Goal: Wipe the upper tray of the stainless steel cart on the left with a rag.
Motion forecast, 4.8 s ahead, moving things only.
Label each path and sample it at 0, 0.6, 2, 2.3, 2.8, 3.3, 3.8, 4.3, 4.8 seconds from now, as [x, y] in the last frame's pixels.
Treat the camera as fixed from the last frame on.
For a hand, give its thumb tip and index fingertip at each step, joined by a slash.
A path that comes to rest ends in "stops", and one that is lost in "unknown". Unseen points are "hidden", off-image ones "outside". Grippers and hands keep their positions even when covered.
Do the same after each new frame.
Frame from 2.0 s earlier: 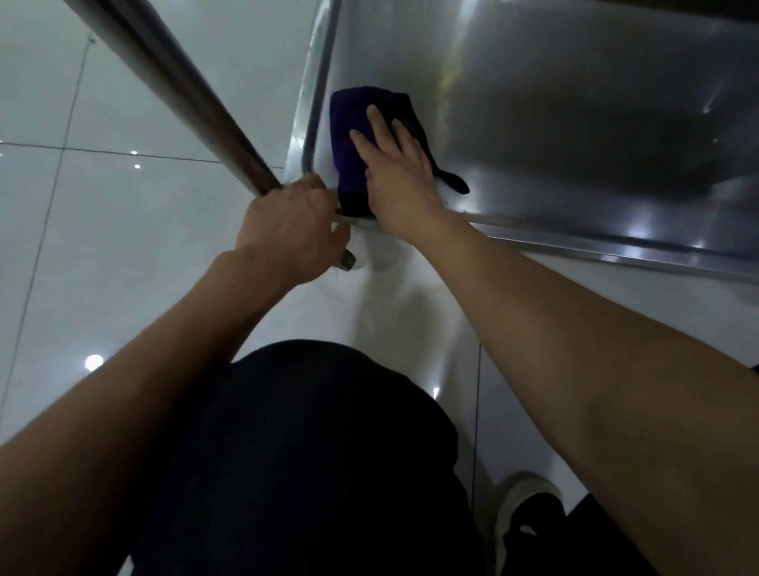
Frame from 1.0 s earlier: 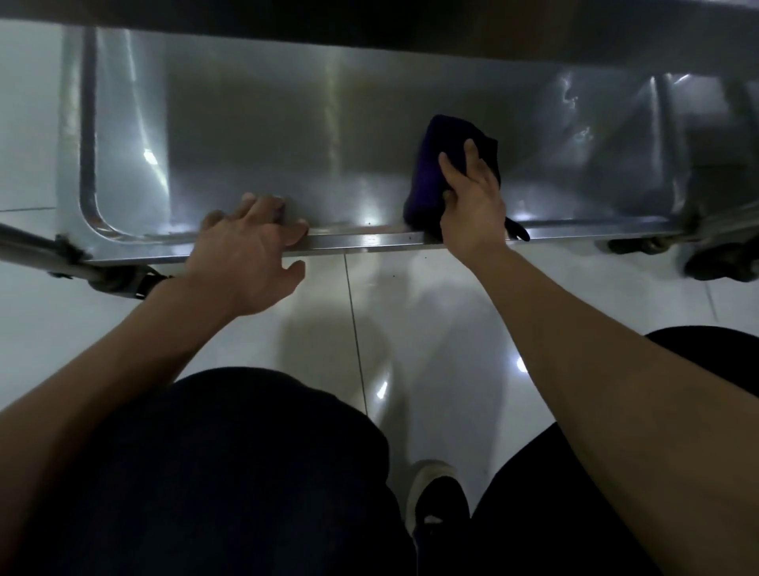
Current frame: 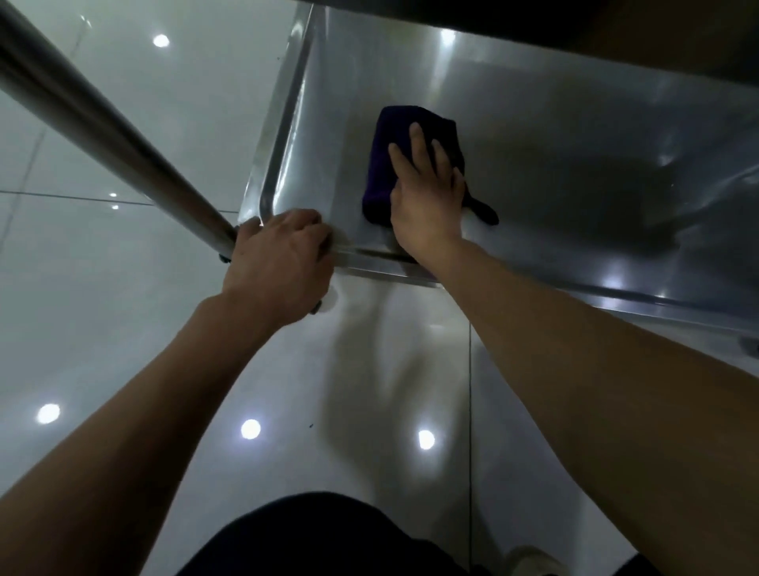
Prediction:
dark purple rag: [414, 164] [346, 145] [619, 265] [624, 265] [616, 261] [674, 267] outside outside [656, 224]
left hand: [330, 251]/[326, 242] [345, 257]/[330, 236] [570, 328]/[563, 291] [563, 340]/[562, 285] [539, 333]/[563, 270] [632, 317]/[634, 276] outside [756, 330]/[758, 300] [607, 271]/[595, 257]
right hand: [403, 189]/[396, 143] [344, 153]/[323, 120] [615, 296]/[608, 243] [638, 292]/[627, 248] [601, 256]/[606, 219] [669, 273]/[666, 232] outside outside [642, 236]/[641, 189]

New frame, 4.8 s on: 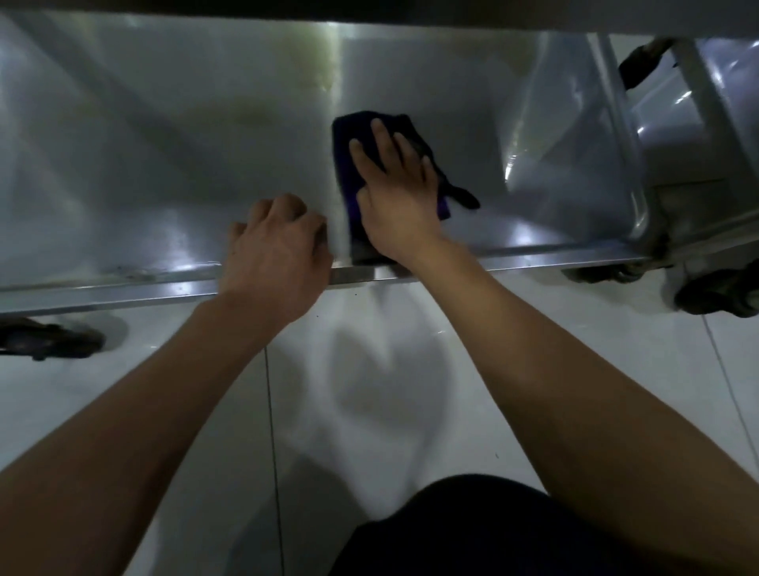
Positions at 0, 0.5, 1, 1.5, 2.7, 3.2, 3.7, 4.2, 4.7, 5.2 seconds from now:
dark purple rag: [384, 178] [349, 167] [546, 158] [614, 181] [433, 211] [366, 169] [297, 148] [340, 146] [301, 139] [321, 163]
left hand: [316, 240]/[315, 226] [309, 240]/[303, 233] [472, 241]/[473, 216] [488, 277]/[494, 227] [341, 287]/[324, 220] [293, 242]/[262, 195] [234, 224]/[229, 213] [253, 231]/[238, 218] [231, 227]/[238, 218] [240, 225]/[245, 212]
right hand: [370, 194]/[360, 144] [347, 178]/[329, 132] [542, 159]/[534, 122] [612, 177]/[607, 141] [411, 227]/[410, 176] [346, 181]/[341, 134] [274, 155]/[263, 111] [310, 153]/[319, 108] [269, 147]/[269, 107] [297, 177]/[300, 133]

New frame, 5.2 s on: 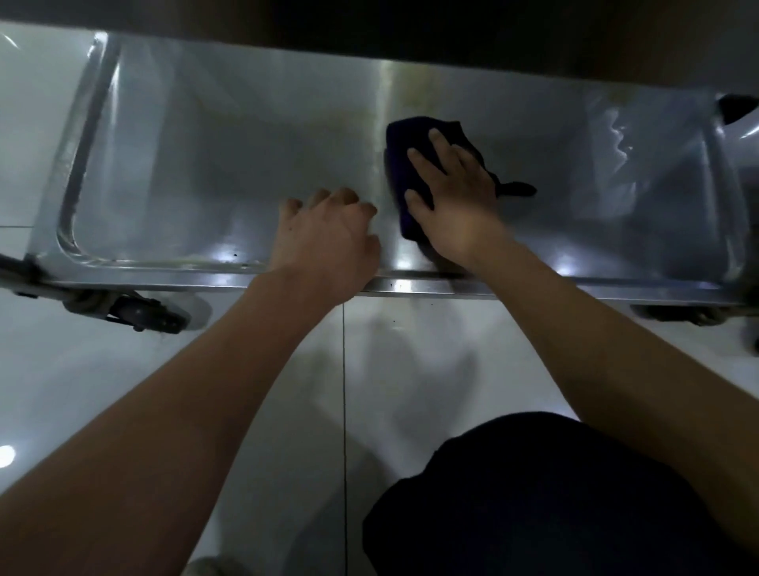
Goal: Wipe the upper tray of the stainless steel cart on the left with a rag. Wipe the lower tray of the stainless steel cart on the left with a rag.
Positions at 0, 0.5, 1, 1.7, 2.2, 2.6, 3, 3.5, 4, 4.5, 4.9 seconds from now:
dark purple rag: [434, 178] [551, 225] [735, 328] hidden hidden hidden hidden hidden hidden hidden hidden
left hand: [367, 230]/[366, 218] [485, 254]/[482, 241] [690, 313]/[664, 284] unknown
right hand: [411, 189]/[416, 148] [523, 244]/[540, 196] [742, 353]/[745, 284] unknown

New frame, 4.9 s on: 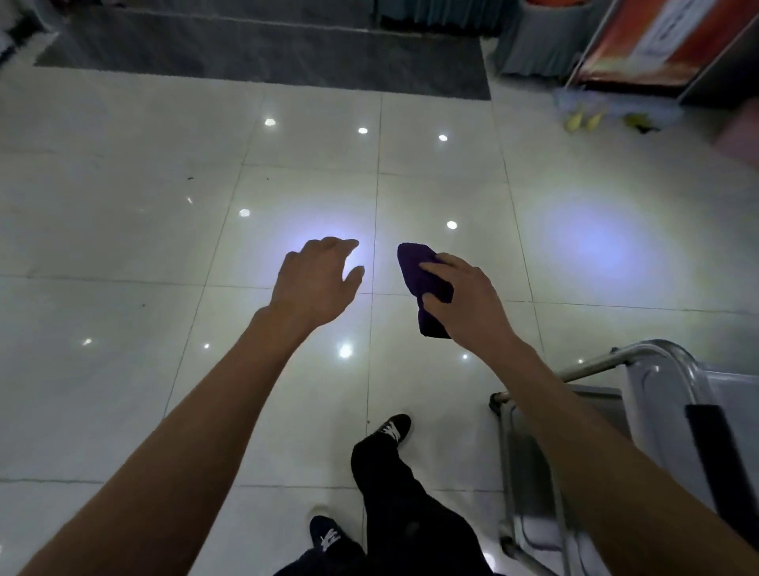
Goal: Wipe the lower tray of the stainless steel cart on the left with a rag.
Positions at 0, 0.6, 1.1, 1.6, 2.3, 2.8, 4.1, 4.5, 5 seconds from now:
dark purple rag: [427, 286] [524, 174] [593, 147] [713, 166] outside outside outside outside [710, 384]
left hand: [356, 266]/[351, 239] [476, 144]/[476, 130] [559, 108]/[566, 101] [702, 123]/[713, 121] outside outside outside outside [746, 373]/[752, 387]
right hand: [429, 295]/[423, 263] [523, 179]/[525, 159] [590, 150]/[600, 137] [711, 168]/[727, 159] outside outside outside outside [712, 380]/[715, 396]

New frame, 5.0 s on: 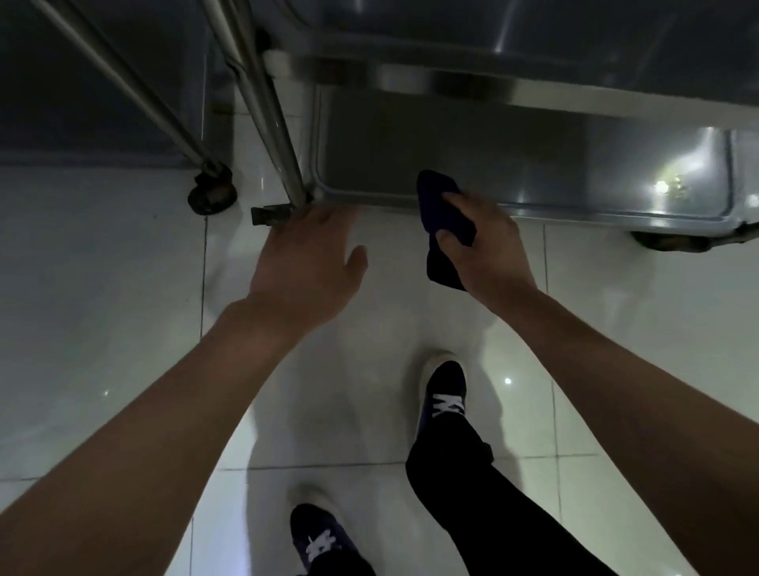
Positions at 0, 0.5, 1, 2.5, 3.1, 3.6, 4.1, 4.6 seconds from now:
dark purple rag: [446, 227] [396, 183] [392, 177] [482, 182] [555, 185] [456, 169] [353, 143] [414, 140]
left hand: [357, 246]/[349, 211] [354, 218]/[350, 195] [342, 222]/[338, 200] [439, 213]/[435, 198] [470, 213]/[465, 202] [374, 197]/[370, 178] [347, 199]/[342, 193] [367, 198]/[366, 183]
right hand: [444, 235]/[445, 196] [398, 187]/[396, 158] [389, 181]/[390, 154] [478, 191]/[478, 163] [547, 189]/[550, 163] [442, 175]/[441, 147] [344, 147]/[332, 122] [404, 144]/[398, 118]

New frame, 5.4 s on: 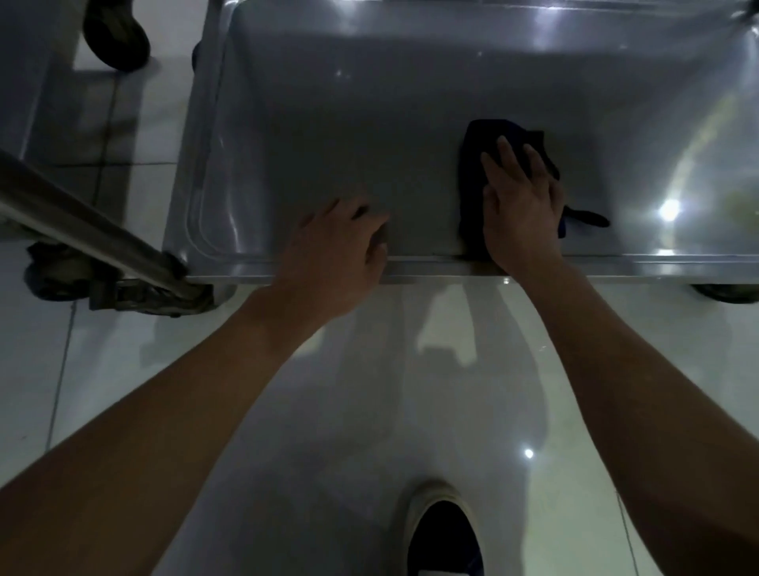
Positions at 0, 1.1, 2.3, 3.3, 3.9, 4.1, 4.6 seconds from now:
dark purple rag: [506, 188] [328, 149] [575, 246] [559, 219] outside outside [732, 195]
left hand: [378, 245]/[381, 218] [301, 243]/[293, 220] [490, 350]/[483, 300] [525, 279]/[514, 247] [717, 262]/[699, 238] [725, 252]/[696, 247] [642, 243]/[632, 219]
right hand: [494, 187]/[488, 153] [323, 158]/[306, 123] [590, 349]/[583, 292] [545, 220]/[546, 177] outside outside [714, 189]/[709, 159]

